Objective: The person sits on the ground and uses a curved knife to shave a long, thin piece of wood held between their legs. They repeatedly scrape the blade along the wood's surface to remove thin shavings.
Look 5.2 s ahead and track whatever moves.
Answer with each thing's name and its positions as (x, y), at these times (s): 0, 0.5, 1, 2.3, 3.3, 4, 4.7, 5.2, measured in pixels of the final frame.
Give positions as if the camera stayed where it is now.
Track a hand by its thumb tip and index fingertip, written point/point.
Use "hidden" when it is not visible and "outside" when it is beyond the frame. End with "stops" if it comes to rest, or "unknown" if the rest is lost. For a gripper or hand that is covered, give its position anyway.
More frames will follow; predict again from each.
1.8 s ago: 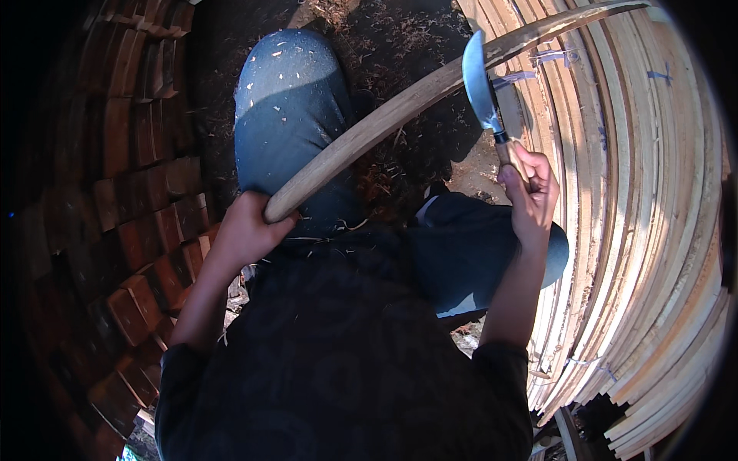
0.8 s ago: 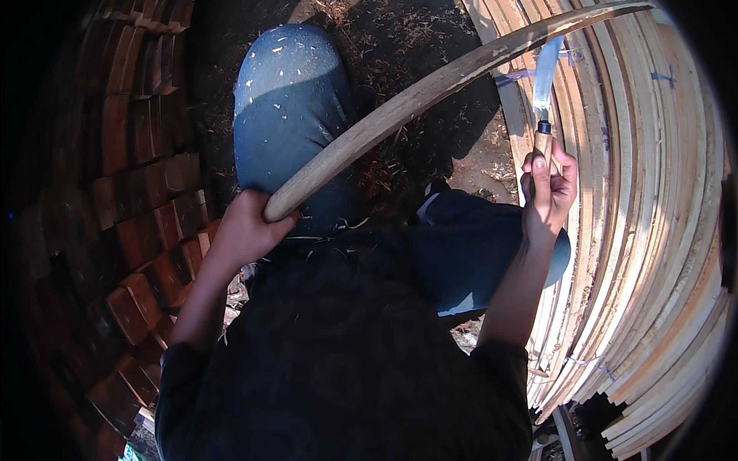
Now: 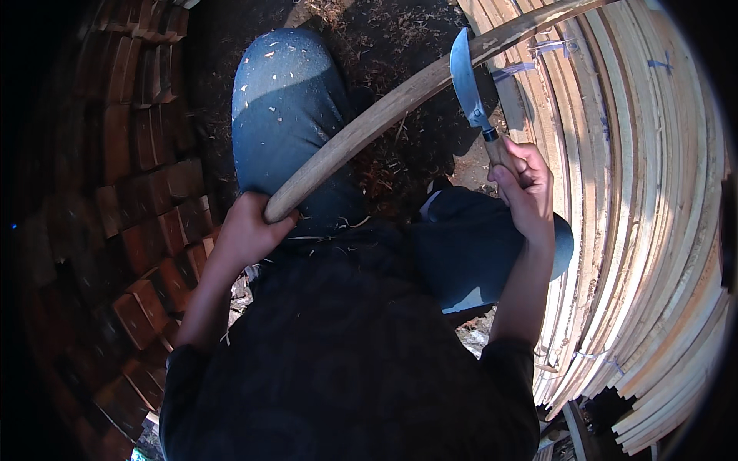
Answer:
curved knife with wooden handle: (475, 109) (459, 117) (470, 112) (432, 135) (448, 117) (440, 108) (468, 125) (473, 120)
right hand: (501, 166)/(506, 141) (488, 176)/(492, 153) (510, 170)/(520, 145) (497, 173)/(499, 150) (508, 162)/(515, 139) (484, 159)/(491, 135) (511, 177)/(520, 156) (504, 174)/(517, 153)

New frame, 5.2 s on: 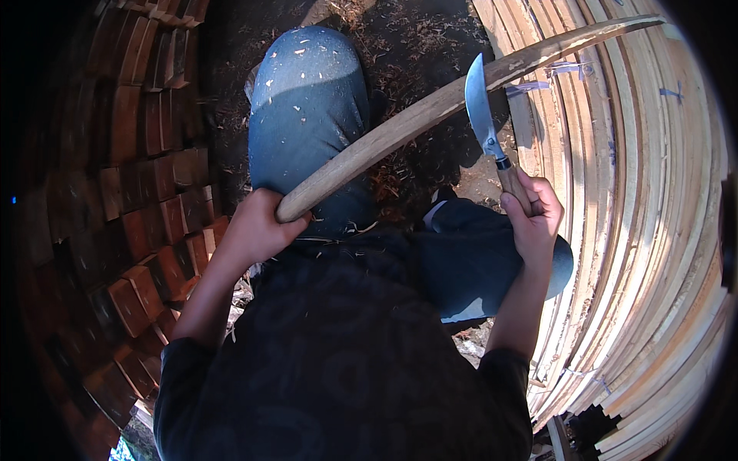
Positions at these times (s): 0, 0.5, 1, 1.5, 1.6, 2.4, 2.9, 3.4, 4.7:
long thin wooden stick: (446, 100) (447, 99) (445, 100) (447, 96) (448, 96) (456, 99) (451, 107) (461, 70) (457, 77)
curved knife with wooden handle: (489, 137) (493, 132) (485, 131) (483, 125) (552, 116) (501, 127) (509, 173) (458, 148) (403, 152)
left hand: (306, 219)/(289, 216) (306, 219)/(288, 216) (305, 219)/(287, 217) (306, 219)/(287, 217) (308, 219)/(289, 216) (311, 222)/(289, 218) (285, 259)/(270, 233) (272, 221)/(251, 205) (272, 212)/(255, 221)
right hand: (514, 193)/(529, 173) (515, 187)/(530, 169) (517, 182)/(529, 170) (517, 180)/(531, 165) (527, 178)/(539, 165) (515, 182)/(529, 157) (497, 213)/(502, 190) (451, 193)/(450, 180) (415, 175)/(437, 188)

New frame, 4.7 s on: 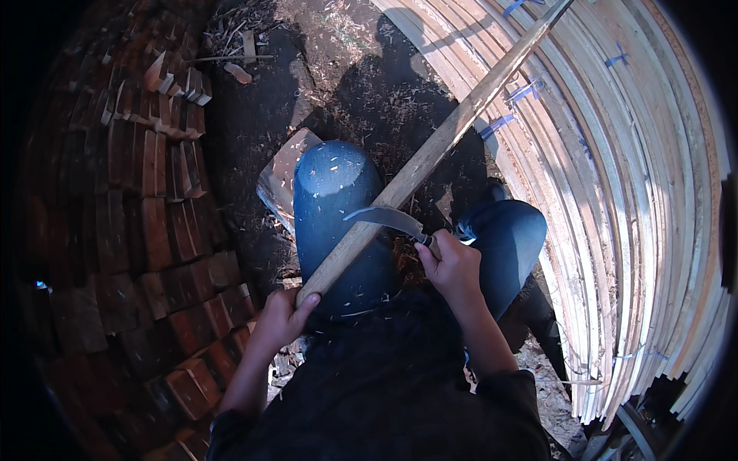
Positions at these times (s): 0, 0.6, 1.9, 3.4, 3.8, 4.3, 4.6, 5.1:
long thin wooden stick: (432, 151) (425, 153) (399, 164) (398, 154) (402, 154) (390, 174) stops
curved knife with wooden handle: (408, 226) (433, 190) (444, 169) (407, 179) (455, 146) (362, 257) (434, 205) (447, 180)
left hand: (316, 295)/(302, 306) (316, 295)/(302, 304) (308, 295)/(295, 310) (309, 293)/(294, 311) (308, 293)/(291, 312) (316, 304)/(293, 314) (313, 312)/(297, 313) (308, 301)/(304, 301)
right hand: (422, 241)/(441, 246) (440, 221)/(460, 230) (447, 201)/(465, 214) (427, 199)/(454, 205) (467, 174)/(482, 188) (379, 277)/(401, 273) (434, 246)/(439, 239) (472, 207)/(463, 197)

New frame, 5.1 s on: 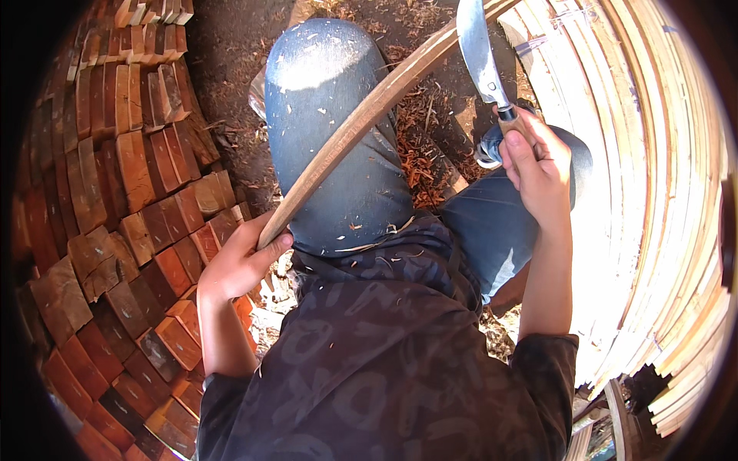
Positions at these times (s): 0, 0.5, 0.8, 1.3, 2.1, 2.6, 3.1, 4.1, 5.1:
long thin wooden stick: (409, 71) (418, 68) (425, 69) (428, 73) (425, 77) (425, 79) (423, 83) (415, 92) (415, 91)
curved knife with wooden handle: (490, 83) (433, 122) (477, 69) (497, 54) (472, 93) (510, 71) (459, 94) (439, 102) (406, 147)
left hand: (294, 235)/(291, 232) (295, 231)/(280, 253) (299, 235)/(281, 254) (302, 236)/(284, 250) (307, 232)/(292, 243) (306, 233)/(289, 243) (306, 233)/(291, 242) stops
right hand: (522, 125)/(509, 109) (487, 143)/(469, 128) (507, 116)/(496, 95) (508, 116)/(493, 89) (512, 125)/(491, 114) (540, 121)/(499, 113) (503, 131)/(483, 111) (483, 135)/(465, 116) (449, 178)/(444, 154)

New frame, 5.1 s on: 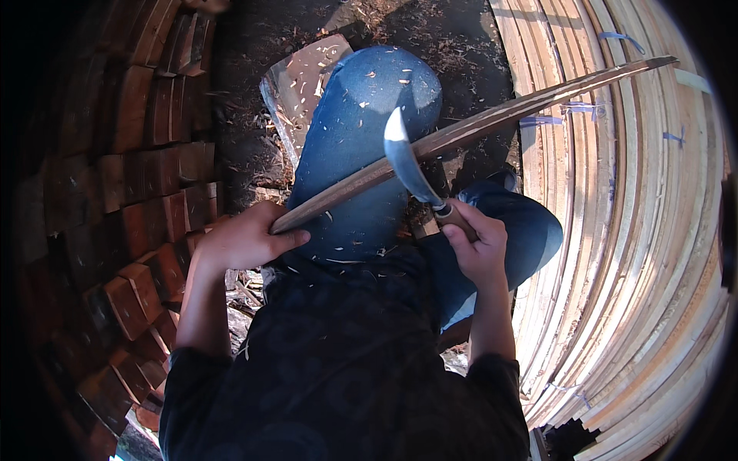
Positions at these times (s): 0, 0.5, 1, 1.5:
curved knife with wooden handle: (420, 186) (513, 174) (438, 172) (453, 180)
right hand: (449, 223)/(449, 201) (491, 233)/(483, 203) (457, 214)/(466, 186) (470, 221)/(472, 194)

